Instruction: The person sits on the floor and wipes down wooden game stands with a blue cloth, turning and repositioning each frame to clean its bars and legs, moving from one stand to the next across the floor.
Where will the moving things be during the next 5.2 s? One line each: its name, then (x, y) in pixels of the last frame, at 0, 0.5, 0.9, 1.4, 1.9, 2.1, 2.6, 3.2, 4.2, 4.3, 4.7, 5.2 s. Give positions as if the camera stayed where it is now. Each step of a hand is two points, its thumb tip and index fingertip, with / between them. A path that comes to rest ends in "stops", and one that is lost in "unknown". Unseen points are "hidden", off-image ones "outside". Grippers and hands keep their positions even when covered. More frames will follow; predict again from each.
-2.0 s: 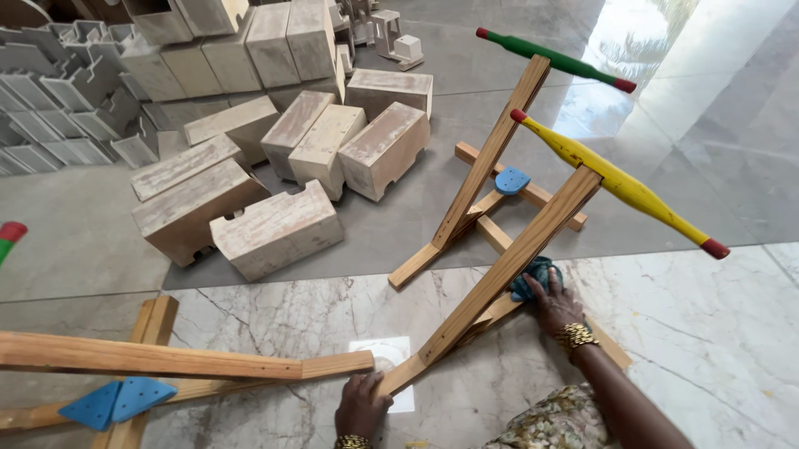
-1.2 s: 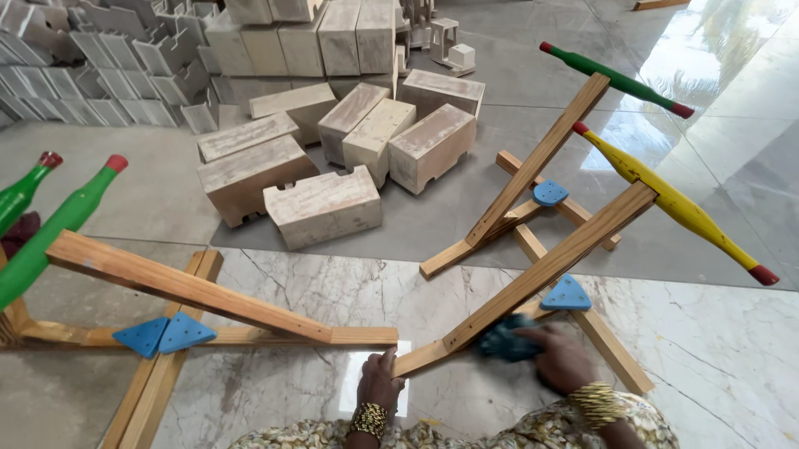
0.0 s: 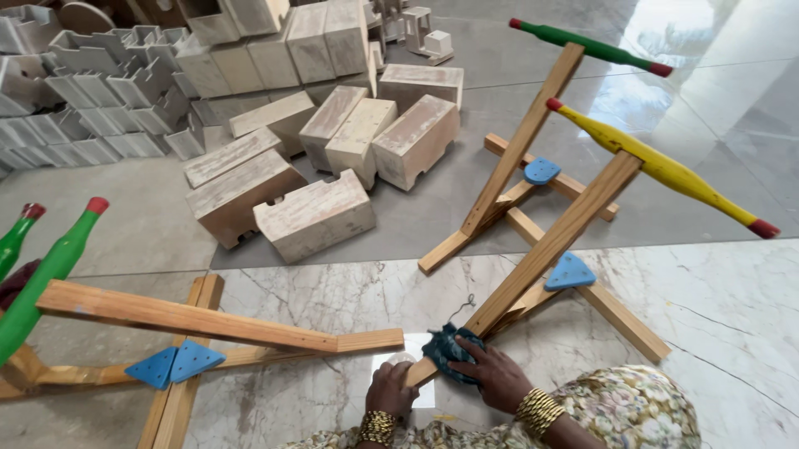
dark blue cloth: (452, 352) (569, 317) (584, 303) (570, 305) (582, 307) (583, 302) (552, 297) (544, 295) (538, 310) (535, 312) (486, 318) (410, 311)
wooden stand with yellow handlebar: (552, 247) (543, 256) (542, 227) (517, 234) (531, 239) (542, 247) (517, 259) (510, 243) (471, 252) (467, 252) (398, 235) (322, 212)
left hand: (419, 389)/(412, 359) (422, 393)/(414, 366) (371, 336)/(377, 313) (370, 332)/(351, 306) (376, 348)/(362, 323) (368, 348)/(356, 322) (338, 347)/(319, 324) (328, 330)/(309, 308) (343, 306)/(298, 289) (343, 305)/(309, 290) (315, 324)/(303, 320) (302, 330)/(301, 336)
right hand: (482, 381)/(447, 364) (585, 325)/(594, 287) (567, 325)/(589, 283) (555, 333)/(585, 289) (579, 330)/(593, 294) (575, 326)/(593, 291) (540, 312)/(557, 277) (529, 313)/(550, 292) (518, 322)/(527, 323) (515, 327)/(526, 324) (467, 332)/(478, 325) (389, 320)/(393, 311)

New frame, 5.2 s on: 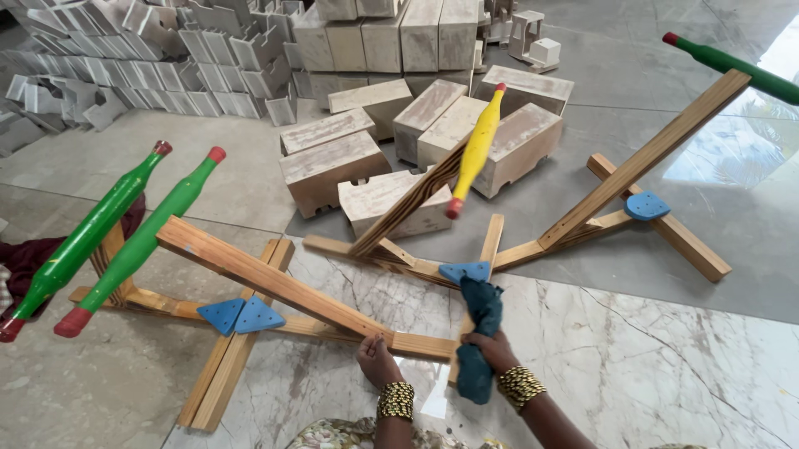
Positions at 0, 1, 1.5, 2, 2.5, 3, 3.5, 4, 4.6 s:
dark blue cloth: (479, 324) (462, 279) (489, 275) (522, 376) (588, 379) (593, 327) (565, 374) (707, 172) (529, 365)
wooden stand with yellow handlebar: (409, 205) (362, 201) (361, 210) (363, 202) stops
wooden stand with green handlebar: (642, 160) (642, 160) (644, 168) (660, 220) (636, 256) (623, 263) (630, 264) (632, 260) (639, 251)
left hand: (371, 317)/(367, 321) (416, 335)/(398, 316) (412, 338)/(402, 318) (443, 324)/(432, 304) (496, 379)/(472, 342) (514, 408)/(508, 374) (507, 413)/(500, 373) (502, 408)/(490, 373) (503, 408)/(486, 360)
right hand: (457, 328)/(460, 319) (484, 289)/(473, 253) (497, 293)/(489, 256) (537, 383)/(515, 346) (596, 379)/(584, 342) (581, 340)/(576, 307) (562, 405)/(559, 384) (693, 208)/(696, 163) (535, 383)/(507, 340)

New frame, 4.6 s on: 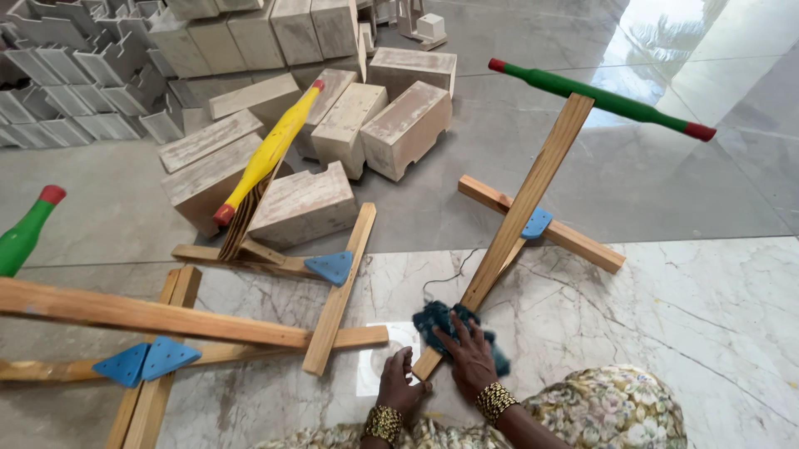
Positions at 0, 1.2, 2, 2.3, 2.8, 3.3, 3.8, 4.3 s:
dark blue cloth: (449, 332) (509, 319) (522, 267) (494, 302) (538, 279) (599, 300) (446, 205) (462, 280)
wooden stand with green handlebar: (527, 203) (485, 240) (478, 254) (478, 251) (484, 250) (494, 254) (504, 263) (497, 254)
left hand: (435, 378)/(414, 336) (388, 398)/(385, 369) (433, 354)/(410, 345) (433, 354)/(409, 346) (431, 356)/(411, 346) (433, 361)/(413, 349) (432, 368)/(416, 349) (433, 360)/(415, 344)
right hand: (458, 347)/(426, 313) (488, 342)/(495, 308) (488, 258)/(487, 232) (497, 313)/(475, 287) (536, 290)/(523, 256) (599, 300)/(590, 270) (449, 224)/(433, 198) (457, 282)/(456, 277)

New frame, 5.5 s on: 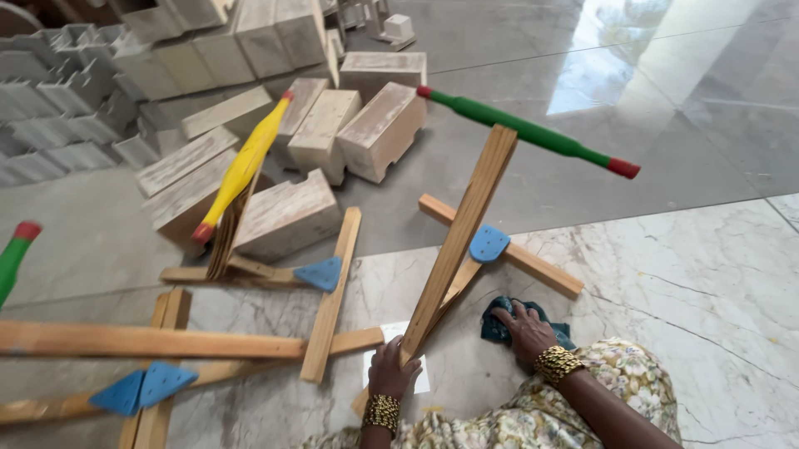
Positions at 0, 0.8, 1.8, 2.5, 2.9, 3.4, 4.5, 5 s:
dark blue cloth: (512, 322) (465, 252) (452, 99) (636, 176) (492, 255) (457, 309) (439, 339) (405, 415)
wooden stand with green handlebar: (461, 237) (464, 221) (466, 220) (466, 223) (467, 226) (478, 218) (487, 195) (481, 197)
left hand: (423, 359)/(401, 329) (385, 394)/(375, 367) (408, 370)/(397, 330) (401, 365)/(393, 330) (399, 379)/(391, 345) (403, 378)/(396, 347) (391, 378)/(375, 354) (394, 357)/(378, 343)
right hand: (512, 338)/(488, 302) (423, 257)/(424, 240) (418, 116)/(399, 109) (652, 200)/(626, 173) (485, 252)/(469, 218) (460, 299)/(447, 268) (420, 344)/(397, 317) (413, 428)/(387, 401)

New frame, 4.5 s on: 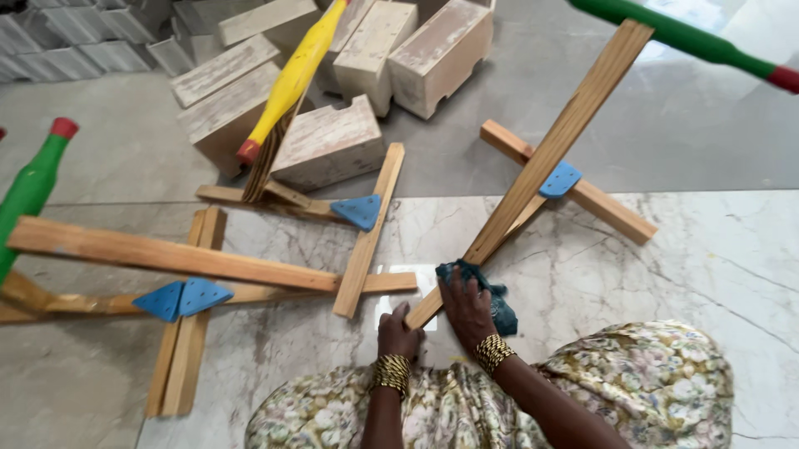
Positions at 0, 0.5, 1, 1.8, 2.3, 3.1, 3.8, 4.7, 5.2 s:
dark blue cloth: (477, 292) (432, 359) (471, 311) (447, 290) (594, 83) (469, 273) (545, 273) (521, 248) (604, 205)
wooden stand with green handlebar: (554, 145) (548, 146) (551, 150) (537, 150) (549, 152) (527, 150) (532, 175) (534, 186) (534, 183)
left hand: (420, 322)/(406, 296) (426, 302)/(411, 286) (435, 325)/(426, 294) (428, 298)/(429, 273) (589, 116)/(564, 57) (469, 289)/(450, 245) (498, 316)/(473, 281) (475, 311)/(459, 289) (476, 306)/(461, 281)
right hand: (455, 294)/(435, 264) (438, 372)/(416, 344) (469, 296)/(488, 275) (470, 327)/(463, 278) (503, 251)/(519, 215) (529, 258)/(529, 243) (551, 264)/(547, 261) (512, 255)/(511, 213) (587, 216)/(606, 173)

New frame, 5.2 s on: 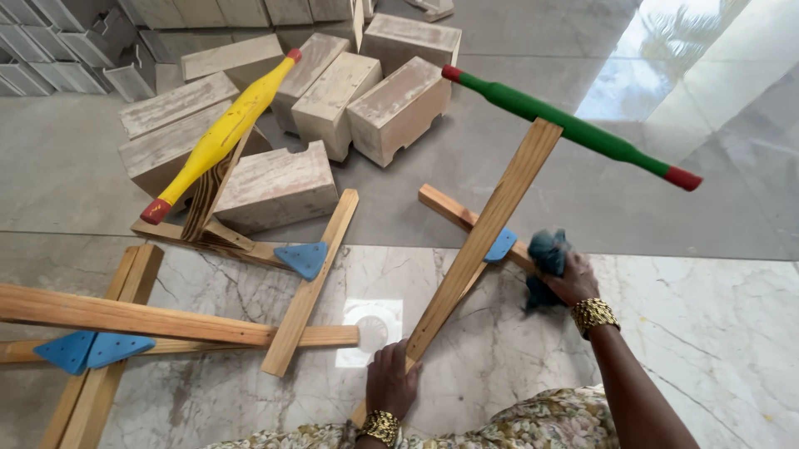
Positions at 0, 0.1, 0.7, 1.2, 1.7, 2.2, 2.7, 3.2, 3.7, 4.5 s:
dark blue cloth: (547, 264) (543, 269) (448, 333) (426, 364) (421, 304) (461, 245) (395, 392) (391, 340) (396, 352) (460, 66)
wooden stand with green handlebar: (482, 239) (484, 240) (482, 233) (481, 227) (499, 211) (499, 213) (491, 209) (491, 204) (488, 210) (482, 214)
left hand: (421, 362)/(406, 335) (422, 364)/(406, 335) (422, 349)/(408, 324) (368, 334)/(378, 316) (389, 357)/(404, 331) (385, 378)/(377, 343) (367, 367)/(359, 329) (338, 353)/(341, 356) (373, 342)/(358, 327) (408, 350)/(390, 317)
right hand: (532, 274)/(549, 234) (528, 285)/(545, 239) (431, 329)/(439, 305) (412, 380)/(424, 339) (441, 322)/(426, 294) (448, 261)/(451, 239) (416, 406)/(389, 371) (398, 357)/(387, 304) (418, 370)/(392, 329) (464, 99)/(448, 54)

